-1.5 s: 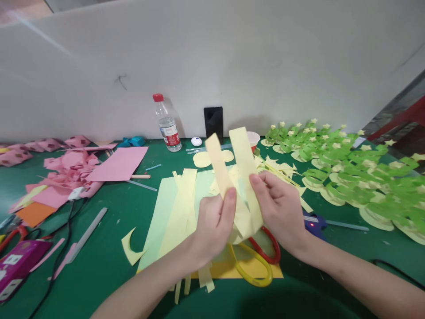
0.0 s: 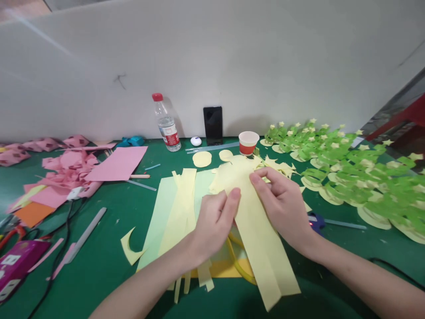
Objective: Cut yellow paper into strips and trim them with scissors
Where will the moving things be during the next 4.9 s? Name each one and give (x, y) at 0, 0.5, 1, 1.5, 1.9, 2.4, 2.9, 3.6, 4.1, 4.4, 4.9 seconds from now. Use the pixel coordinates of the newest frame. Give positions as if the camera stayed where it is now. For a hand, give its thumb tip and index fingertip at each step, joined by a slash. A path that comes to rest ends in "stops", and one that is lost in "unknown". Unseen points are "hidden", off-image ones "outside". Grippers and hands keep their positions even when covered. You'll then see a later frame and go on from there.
pale yellow paper strip: (256, 222) (254, 223) (254, 223) (253, 224) (253, 215) (254, 220) (255, 233) (256, 240) (254, 238) (257, 238) (258, 231)
left hand: (237, 187)/(228, 217) (236, 190)/(235, 218) (235, 186)/(226, 214) (235, 188)/(232, 214) (240, 189)/(229, 217) (240, 192)/(233, 220) (241, 198)/(236, 229) (244, 200)/(240, 229) (248, 207)/(246, 238) (249, 206)/(258, 242) (243, 200)/(238, 232)
right hand: (252, 178)/(251, 191) (254, 177)/(256, 192) (247, 181)/(251, 198) (257, 177)/(261, 196) (249, 181)/(255, 197) (251, 182)/(255, 199) (252, 194)/(257, 214) (249, 202)/(245, 213) (250, 213)/(245, 218) (249, 217)/(248, 213) (249, 201)/(267, 223)

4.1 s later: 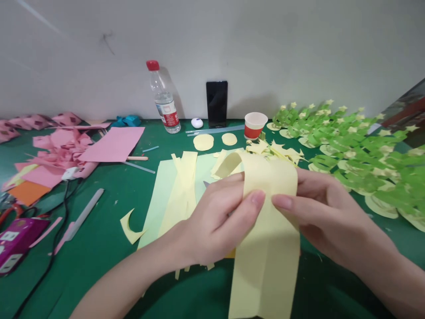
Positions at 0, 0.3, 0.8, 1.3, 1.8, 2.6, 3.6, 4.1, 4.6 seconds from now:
pale yellow paper strip: (267, 226) (273, 226) (273, 219) (271, 217) (270, 216) (295, 189) (284, 146) (256, 174) (208, 192)
torn-off pale yellow paper strip: hidden hidden hidden hidden hidden (257, 198) (239, 171) (226, 162) (197, 180)
left hand: (261, 191)/(255, 225) (263, 190)/(271, 230) (255, 183)/(248, 218) (253, 183)/(248, 219) (250, 176)/(247, 211) (249, 179)/(250, 214) (250, 178)/(240, 217) (259, 184)/(256, 203) (201, 137)/(213, 132)
right hand: (263, 198)/(257, 204) (262, 203)/(264, 197) (262, 185)/(284, 210) (272, 174)/(297, 208) (269, 175)/(286, 203) (289, 168)/(296, 196) (286, 151)/(284, 174) (254, 162)/(248, 175) (213, 207)/(217, 226)

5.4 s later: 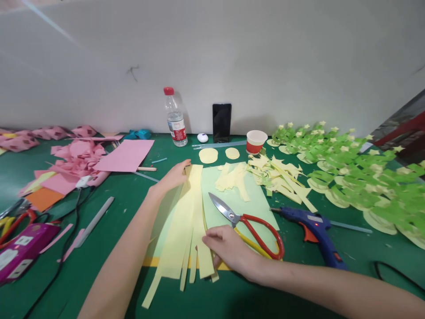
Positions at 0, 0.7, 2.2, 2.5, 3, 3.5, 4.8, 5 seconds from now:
pale yellow paper strip: (201, 222) (203, 229) (265, 197) (263, 203) (273, 210) (271, 208) (272, 211) (273, 211)
left hand: (194, 168)/(195, 163) (197, 179)/(195, 178) (263, 209)/(265, 201) (261, 193)/(278, 192) (277, 216)/(283, 206) (273, 211)/(281, 223) (270, 220)/(270, 232) (270, 220)/(273, 232)
right hand: (201, 239)/(205, 251) (207, 234)/(204, 246) (272, 189)/(272, 194) (272, 198)/(272, 207) (273, 201)/(274, 206) (273, 215)/(282, 207) (281, 217)/(289, 215) (276, 215)/(285, 219)

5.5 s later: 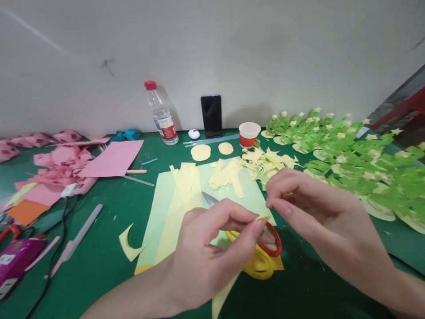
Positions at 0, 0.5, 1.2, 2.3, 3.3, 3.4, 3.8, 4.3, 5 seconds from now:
pale yellow paper strip: (262, 219) (258, 217) (255, 210) (232, 230) (248, 224) (255, 225) (259, 220) (253, 229) (245, 231)
left hand: (261, 227)/(265, 239) (255, 227)/(256, 236) (258, 209)/(254, 229) (256, 200)/(268, 220) (252, 223)/(258, 253) (251, 225)/(257, 258) (256, 223)/(260, 256) (254, 222)/(257, 254) (246, 226)/(250, 262)
right hand: (270, 202)/(274, 221) (255, 221)/(266, 231) (257, 214)/(261, 219) (259, 193)/(261, 199) (253, 223)/(259, 226) (260, 223)/(267, 226) (275, 210)/(286, 213) (258, 222)/(257, 232) (279, 200)/(283, 201)

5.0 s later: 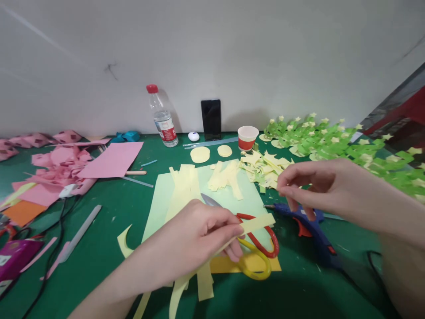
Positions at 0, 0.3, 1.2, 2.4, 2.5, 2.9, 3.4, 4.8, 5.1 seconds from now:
pale yellow paper strip: (242, 229) (240, 219) (247, 231) (245, 216) (248, 211) (312, 151) (306, 149) (268, 186) (267, 195)
left hand: (243, 225)/(247, 259) (244, 211)/(249, 222) (240, 204)/(239, 196) (258, 234)/(225, 266) (261, 232)/(237, 269) (254, 210)/(251, 241) (254, 214)/(257, 248) (255, 218)/(266, 246) (255, 222)/(263, 252)
right hand: (275, 200)/(279, 202) (250, 216)/(264, 230) (237, 237)/(271, 260) (245, 227)/(243, 223) (243, 224)/(246, 225) (252, 200)/(262, 206) (254, 195)/(265, 207) (262, 194)/(276, 197) (303, 146)/(325, 160)

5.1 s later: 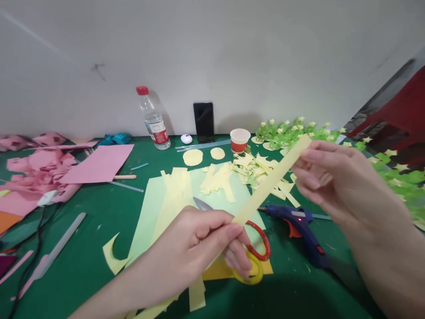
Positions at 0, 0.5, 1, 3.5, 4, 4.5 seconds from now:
pale yellow paper strip: (256, 200) (254, 248) (253, 185) (197, 201) (223, 231) (237, 216)
left hand: (244, 228)/(252, 259) (248, 224)/(254, 259) (246, 219)/(244, 231) (181, 169)/(211, 179) (253, 227)/(261, 288) (250, 222)/(275, 243)
right hand: (290, 151)/(310, 164) (236, 227)/(238, 220) (245, 195)/(258, 207) (293, 131)/(288, 139) (237, 207)/(244, 222) (241, 215)/(246, 229)

